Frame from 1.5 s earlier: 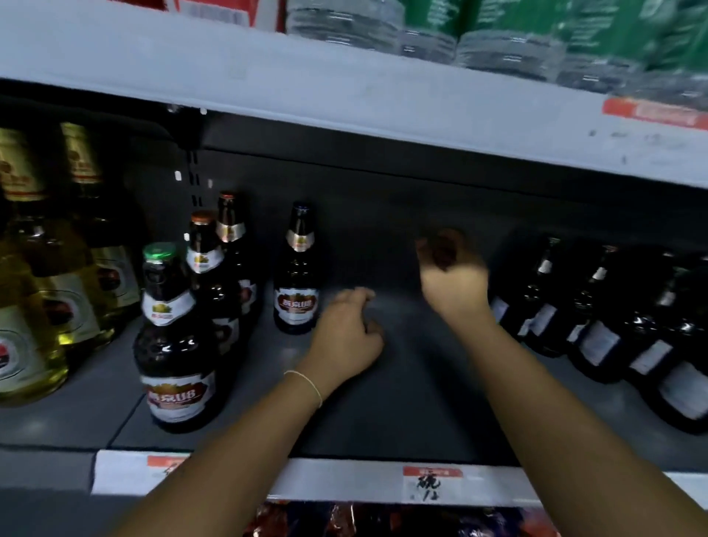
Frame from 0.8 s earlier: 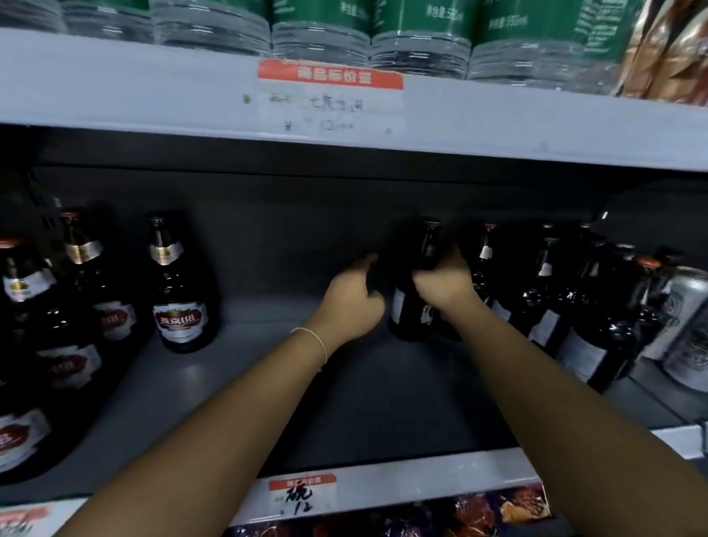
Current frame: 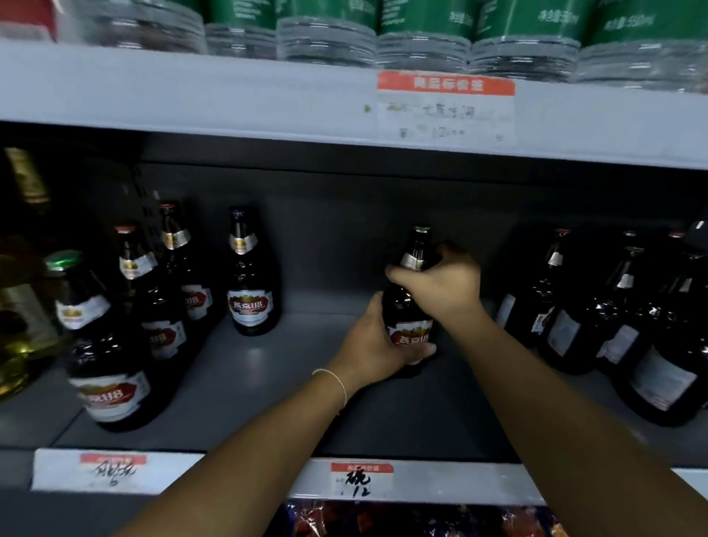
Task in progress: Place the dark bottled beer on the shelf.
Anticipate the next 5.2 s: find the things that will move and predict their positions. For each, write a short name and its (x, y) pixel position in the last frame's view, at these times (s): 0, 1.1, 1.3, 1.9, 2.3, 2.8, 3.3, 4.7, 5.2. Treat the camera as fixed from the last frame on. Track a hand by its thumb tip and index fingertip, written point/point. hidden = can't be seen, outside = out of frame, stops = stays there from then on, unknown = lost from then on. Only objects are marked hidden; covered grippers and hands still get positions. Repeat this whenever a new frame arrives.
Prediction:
dark beer bottle with green cap: (409, 307) (232, 318) (228, 318) (216, 316) (215, 314) (219, 314) (220, 312) stops
left hand: (434, 349)/(404, 303) (258, 355)/(235, 310) (253, 355)/(236, 317) (222, 383)/(222, 350) (222, 383)/(218, 344) (218, 387)/(217, 345) (223, 385)/(207, 336) (423, 297)/(422, 267) (500, 287)/(501, 260)
right hand: (391, 267)/(412, 273) (219, 298)/(224, 288) (213, 300)/(218, 290) (197, 288)/(205, 277) (193, 285)/(213, 271) (195, 288)/(217, 272) (201, 286)/(213, 273) (489, 287)/(494, 281) (535, 262)/(544, 262)

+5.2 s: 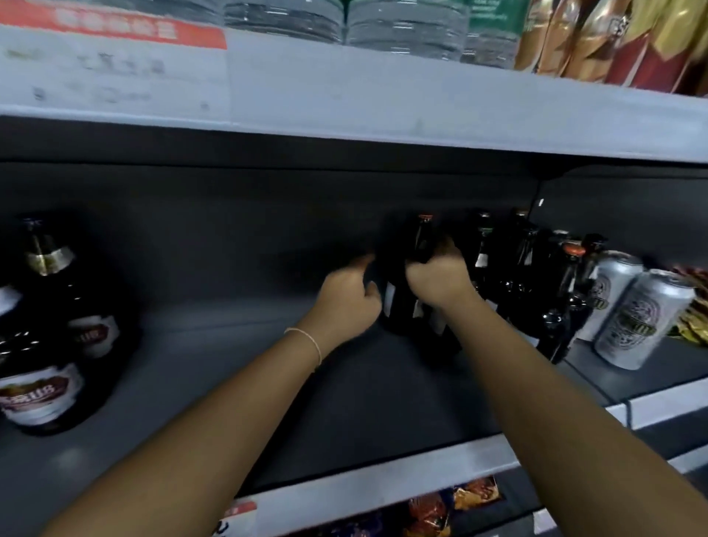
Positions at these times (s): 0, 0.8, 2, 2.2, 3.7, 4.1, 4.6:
dark beer bottle with red cap: (409, 279) (389, 284) (197, 339) (155, 354) (32, 401) (27, 400) (1, 407)
left hand: (369, 280)/(371, 251) (346, 300)/(341, 275) (179, 377)/(172, 338) (122, 401)/(125, 352) outside outside outside
right hand: (402, 250)/(415, 249) (380, 253)/(393, 246) (123, 312)/(133, 303) (54, 328)/(69, 320) outside outside outside

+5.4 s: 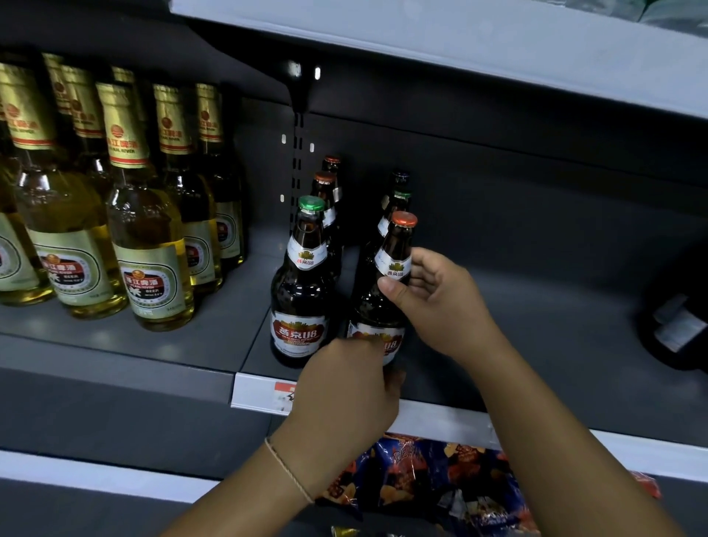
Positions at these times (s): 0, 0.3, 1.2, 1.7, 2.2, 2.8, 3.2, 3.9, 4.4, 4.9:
dark beer bottle with green cap: (677, 319) (677, 319) (677, 319) (676, 312) (657, 317) (553, 286) (493, 272) (446, 260) (434, 252) (433, 248)
left hand: (411, 355)/(388, 353) (459, 358)/(439, 358) outside (702, 319)/(704, 282) (672, 323)/(660, 284) (625, 331)/(568, 279) (537, 309)/(496, 265) (454, 306)/(424, 273) (446, 313)/(416, 277) (451, 318)/(417, 277)
right hand: (382, 282)/(383, 256) (436, 267)/(438, 243) outside outside outside (595, 242)/(615, 252) (521, 254)/(531, 241) (445, 242)/(465, 251) (431, 231)/(440, 234) (428, 228)/(443, 229)

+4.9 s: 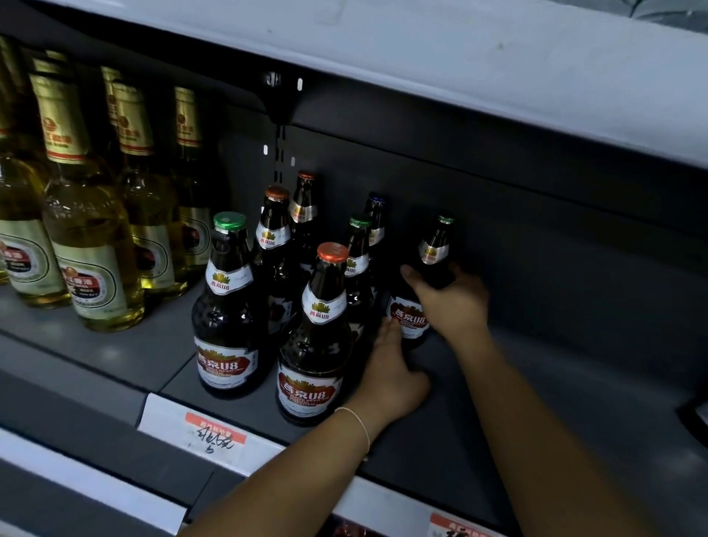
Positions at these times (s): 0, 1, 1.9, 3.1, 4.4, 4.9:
dark beer bottle with green cap: (419, 285) (419, 284) (425, 267) stops
dark beer bottle with orange cap: hidden hidden hidden outside (472, 353) (420, 333)
left hand: (419, 370)/(391, 315) (420, 375)/(396, 322) (643, 386)/(645, 349) outside (490, 406)/(474, 355) (414, 408)/(384, 340)
right hand: (405, 263)/(430, 265) (406, 269)/(422, 271) outside outside (474, 320)/(482, 314) (404, 293)/(432, 281)

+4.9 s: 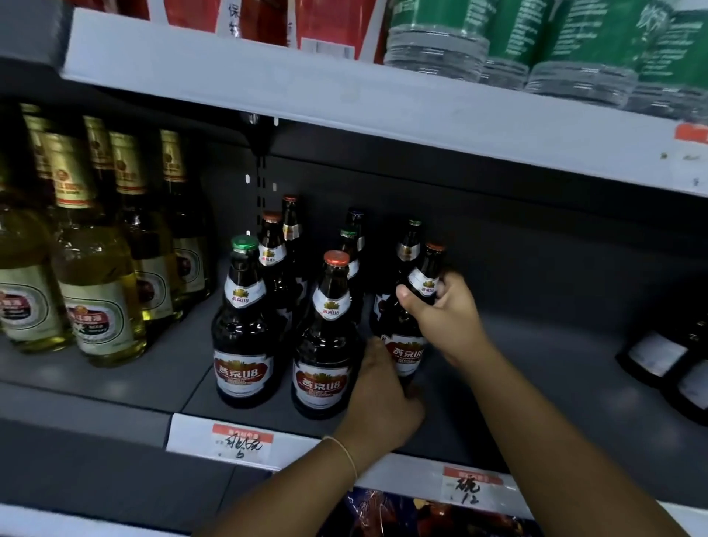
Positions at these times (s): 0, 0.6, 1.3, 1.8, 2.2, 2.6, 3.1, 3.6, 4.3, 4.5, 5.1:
dark beer bottle with blue cap: outside outside outside outside outside outside outside outside outside outside (546, 345)
left hand: (415, 384)/(379, 333) (415, 390)/(378, 327) (407, 392)/(380, 332) (411, 397)/(385, 334) (441, 401)/(415, 336) (537, 362)/(528, 311) outside outside outside outside (554, 408)/(524, 358)
right hand: (395, 287)/(413, 275) (386, 289)/(399, 276) (400, 297)/(401, 278) (395, 293)/(401, 274) (436, 302)/(437, 288) (577, 313)/(571, 304) outside outside outside outside (533, 299)/(574, 307)

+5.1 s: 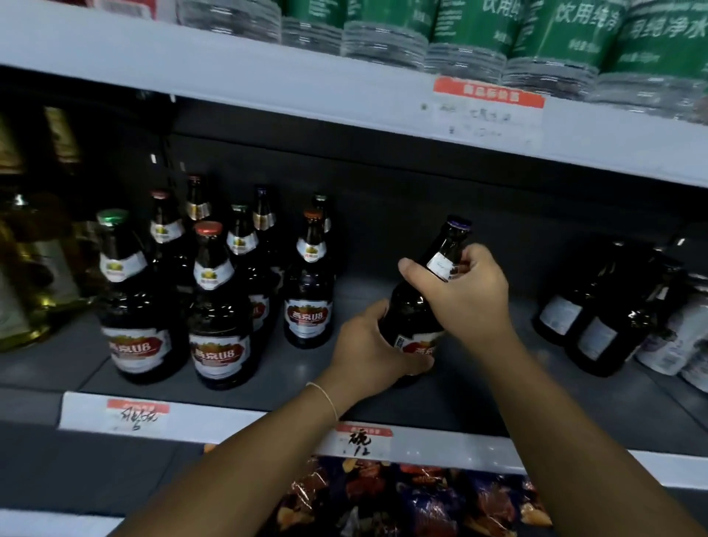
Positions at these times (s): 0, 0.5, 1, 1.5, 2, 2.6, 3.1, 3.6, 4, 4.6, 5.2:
dark beer bottle with blue cap: (421, 304) (335, 317) (298, 322) stops
dark beer bottle with blue cap: (614, 327) (614, 327) (614, 327) (614, 327) (614, 327) (614, 327) (614, 327) (614, 327) (614, 327) (605, 322) (590, 328)
left hand: (430, 362)/(410, 319) (343, 374)/(331, 327) (301, 370)/(290, 332) (286, 386)/(285, 344) (286, 385)/(288, 344) (287, 388)/(283, 345) (292, 384)/(279, 396) (447, 328)/(446, 283) (555, 306)/(560, 264) (605, 327)/(607, 287) (601, 343)/(575, 310)
right hand: (403, 261)/(442, 267) (322, 298)/(329, 271) (278, 300)/(288, 274) (270, 300)/(285, 271) (293, 321)/(296, 292) (290, 320)/(293, 292) (321, 304)/(321, 286) (470, 286)/(463, 280) (619, 291)/(615, 277) (632, 300)/(645, 296) (602, 290)/(628, 291)

